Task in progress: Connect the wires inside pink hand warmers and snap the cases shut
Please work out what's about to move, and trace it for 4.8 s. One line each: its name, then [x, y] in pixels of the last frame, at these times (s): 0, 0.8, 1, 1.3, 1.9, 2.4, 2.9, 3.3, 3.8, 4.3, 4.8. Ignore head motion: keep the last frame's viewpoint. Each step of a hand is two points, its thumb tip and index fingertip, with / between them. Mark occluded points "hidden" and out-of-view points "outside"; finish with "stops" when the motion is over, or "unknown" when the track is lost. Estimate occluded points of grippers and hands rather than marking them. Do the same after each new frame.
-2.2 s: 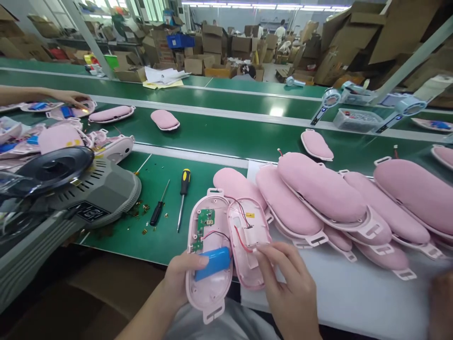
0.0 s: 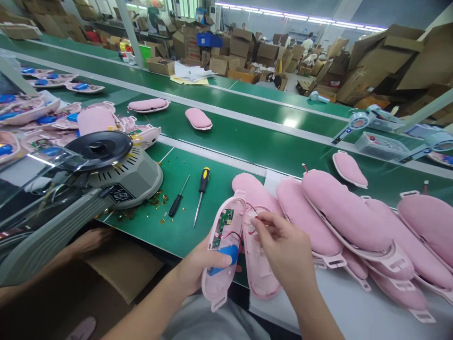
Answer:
pink hand warmer with battery: [239, 250] [240, 257] [243, 260] [244, 255] [243, 251] [247, 260] [249, 260] [254, 264] [248, 248] [242, 235] [234, 237]
left hand: [231, 263]/[239, 247] [241, 275]/[242, 224] [243, 282]/[241, 218] [242, 256]/[240, 216] [235, 259]/[239, 223] [247, 277]/[241, 217] [250, 279]/[242, 213] [251, 279]/[247, 209] unknown
right hand: [254, 218]/[253, 222] [243, 230]/[244, 242] [244, 228]/[247, 242] [255, 212]/[245, 213] [262, 216]/[256, 226] [246, 237]/[248, 248] [255, 238]/[249, 246] [257, 235]/[259, 242] unknown

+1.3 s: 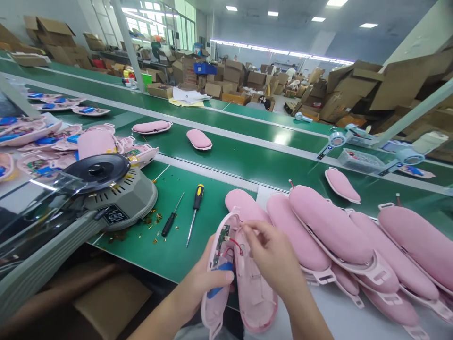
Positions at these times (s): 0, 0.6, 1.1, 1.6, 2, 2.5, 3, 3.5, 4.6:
pink hand warmer with battery: [236, 274] [235, 270] [237, 278] [240, 279] [245, 283] [239, 266] [235, 252] [227, 255] [231, 253]
left hand: [233, 274]/[232, 233] [227, 277]/[232, 240] [237, 296]/[233, 234] [241, 299]/[234, 229] [242, 299]/[238, 226] unknown
right hand: [246, 229]/[237, 230] [251, 233]/[247, 243] [236, 254]/[239, 265] [245, 255]/[240, 263] [248, 252]/[249, 259] unknown

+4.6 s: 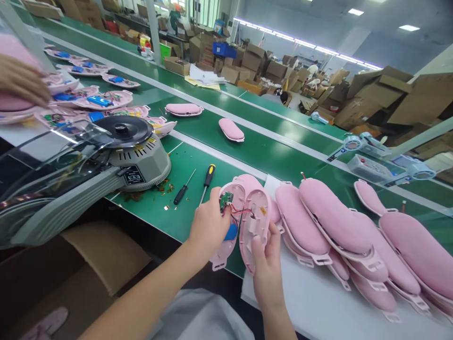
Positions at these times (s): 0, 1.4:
left hand: [225, 206]/[223, 195] [228, 211]/[237, 190]
right hand: [256, 233]/[260, 217] [252, 223]/[248, 212]

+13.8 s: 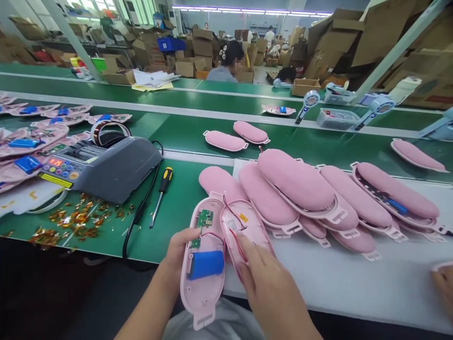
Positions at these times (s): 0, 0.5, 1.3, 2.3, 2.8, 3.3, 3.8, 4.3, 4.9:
left hand: [201, 232]/[221, 241] [201, 241]/[217, 240] [203, 246]/[226, 228] [217, 251]/[223, 204] [210, 239]/[224, 211] [207, 238]/[225, 221] [208, 239]/[224, 214] [206, 241]/[224, 208] [209, 250]/[221, 204]
right hand: [248, 263]/[234, 238] [216, 228]/[212, 233] [229, 216]/[230, 218] [223, 232]/[224, 241] [225, 195]/[225, 196] [244, 188]/[248, 196] [218, 223]/[222, 226] [222, 213]/[223, 217] [222, 236]/[221, 246]

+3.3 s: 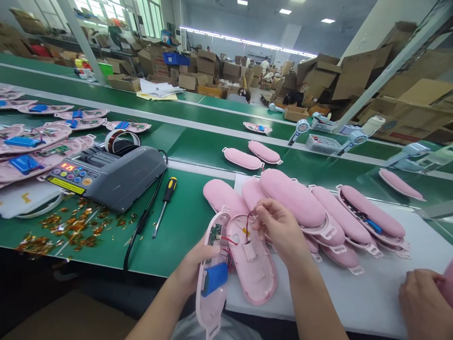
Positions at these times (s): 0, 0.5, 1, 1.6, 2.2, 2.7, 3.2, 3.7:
pink hand warmer with battery: [232, 264] [230, 268] [228, 265] [230, 271] [227, 264] [225, 259] [213, 260] [206, 241]
left hand: [221, 249]/[235, 234] [222, 250]/[233, 226] [220, 252]/[231, 221] [225, 261]/[228, 216] [217, 245]/[227, 214] [219, 237]/[215, 221] [200, 235]/[214, 221] [200, 227]/[206, 216]
right hand: [255, 203]/[255, 211] [231, 235]/[232, 238] [234, 226]/[233, 230] [232, 248]/[233, 257] [247, 244]/[250, 238] [258, 276]/[255, 260] [221, 295]/[232, 266] [221, 249]/[224, 231]

